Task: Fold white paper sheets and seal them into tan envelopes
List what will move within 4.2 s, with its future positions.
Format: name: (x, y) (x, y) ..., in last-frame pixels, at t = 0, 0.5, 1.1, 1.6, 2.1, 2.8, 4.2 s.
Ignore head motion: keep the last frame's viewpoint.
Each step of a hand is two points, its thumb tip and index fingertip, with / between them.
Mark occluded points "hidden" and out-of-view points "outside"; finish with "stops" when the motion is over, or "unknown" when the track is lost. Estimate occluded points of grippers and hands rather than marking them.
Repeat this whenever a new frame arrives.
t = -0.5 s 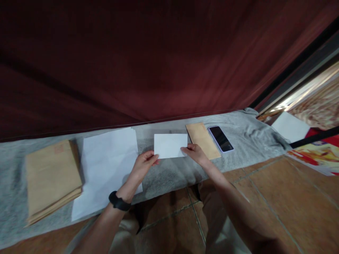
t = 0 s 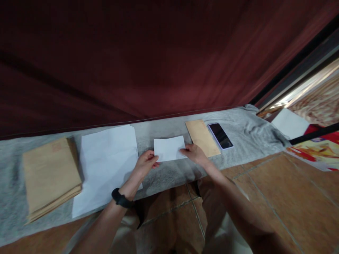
folded white paper sheet: (170, 149) (166, 143) (170, 144) (168, 147) (173, 138) (169, 157) (169, 154)
left hand: (162, 157)/(158, 157) (157, 150)/(156, 151) (162, 152)/(158, 145) (162, 154)/(157, 150) (157, 146)/(163, 146) (164, 157)/(161, 152) (172, 165)/(169, 152)
right hand: (180, 151)/(185, 156) (176, 153)/(166, 146) (179, 146)/(178, 144) (182, 145)/(181, 145) (182, 148)/(177, 143) (182, 149)/(182, 140) (169, 165)/(165, 153)

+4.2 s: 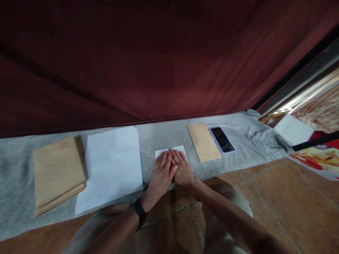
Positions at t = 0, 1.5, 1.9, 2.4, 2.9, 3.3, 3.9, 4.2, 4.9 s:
left hand: (174, 166)/(171, 154) (165, 167)/(164, 154) (163, 167)/(160, 153) (162, 167)/(159, 154) (168, 168)/(160, 154) (164, 167)/(160, 155) (166, 168)/(163, 153) (176, 170)/(169, 154) (168, 170)/(174, 161)
right hand: (170, 167)/(167, 154) (169, 164)/(169, 153) (173, 163)/(174, 150) (174, 163)/(176, 150) (178, 162)/(179, 150) (173, 166)/(173, 154) (177, 165)/(178, 152) (178, 166)/(179, 152) (183, 158)/(181, 149)

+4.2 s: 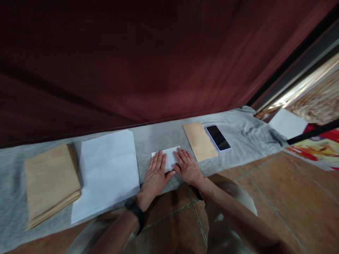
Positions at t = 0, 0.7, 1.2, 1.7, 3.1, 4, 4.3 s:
folded white paper sheet: (168, 159) (167, 155) (166, 156) (169, 149) (168, 158) (168, 163) (169, 159)
left hand: (173, 171)/(165, 156) (164, 172)/(171, 162) (160, 159)/(161, 158) (165, 161)/(158, 157) (159, 167)/(155, 163) (155, 161)/(154, 161) (158, 159)/(154, 161)
right hand: (175, 167)/(175, 153) (179, 159)/(177, 150) (179, 146)/(174, 141) (172, 155)/(171, 154) (178, 152)/(177, 153) (182, 149)/(179, 151) (190, 147)/(188, 143)

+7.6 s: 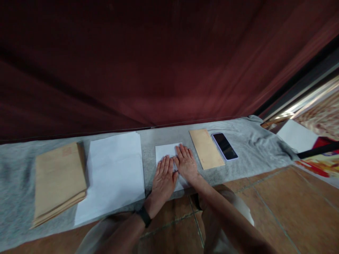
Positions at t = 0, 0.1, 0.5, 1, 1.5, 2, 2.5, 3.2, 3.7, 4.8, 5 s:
left hand: (175, 174)/(172, 160) (176, 177)/(174, 163) (177, 185)/(175, 169) (167, 177)/(165, 163) (169, 164)/(166, 152) (165, 161)/(160, 150) (165, 161)/(160, 150) (166, 164)/(162, 153) (166, 197)/(175, 179) (163, 174)/(162, 176) (160, 170)/(159, 174)
right hand: (175, 158)/(177, 148) (175, 158)/(177, 148) (174, 158)/(177, 148) (173, 162)/(172, 152) (176, 162)/(176, 152) (180, 165)/(181, 153) (174, 195)/(170, 178) (179, 194)/(173, 181) (185, 189)/(171, 180) (187, 168)/(187, 172) (186, 164)/(187, 169)

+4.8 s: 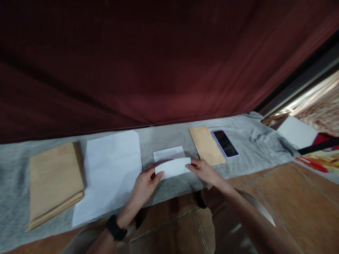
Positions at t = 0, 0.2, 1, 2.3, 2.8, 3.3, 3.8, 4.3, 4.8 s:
folded white paper sheet: (172, 164) (171, 162) (169, 159) (167, 160) (167, 160) (167, 157) (170, 159) (166, 157) (167, 160)
left hand: (162, 172)/(162, 174) (159, 169)/(159, 173) (156, 162)/(157, 165) (155, 161)/(154, 162) (154, 161)/(151, 157) (164, 165)/(160, 154) (168, 165)/(159, 153) (165, 166)/(161, 154) (159, 162)/(157, 151)
right hand: (187, 166)/(187, 170) (187, 161)/(187, 167) (183, 155)/(184, 156) (169, 162)/(169, 151) (168, 163)/(170, 150) (169, 163)/(170, 151) (176, 160)/(179, 148) (170, 164)/(168, 153) unknown

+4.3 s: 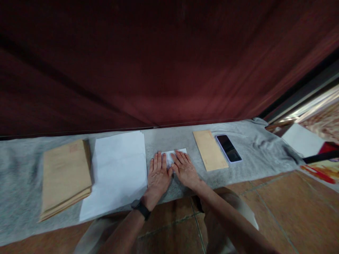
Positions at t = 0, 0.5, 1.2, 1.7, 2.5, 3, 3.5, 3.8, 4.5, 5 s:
folded white paper sheet: (170, 159) (170, 161) (170, 162) (169, 160) (170, 156) (169, 156) (175, 159) (175, 164) stops
left hand: (169, 168)/(165, 155) (163, 163)/(162, 153) (164, 159)/(162, 157) (165, 158)/(163, 157) (159, 154)/(158, 146) (161, 153)/(161, 152) (164, 167)/(173, 164) (167, 179)/(176, 175) (172, 172)/(168, 158) (169, 171)/(166, 159)

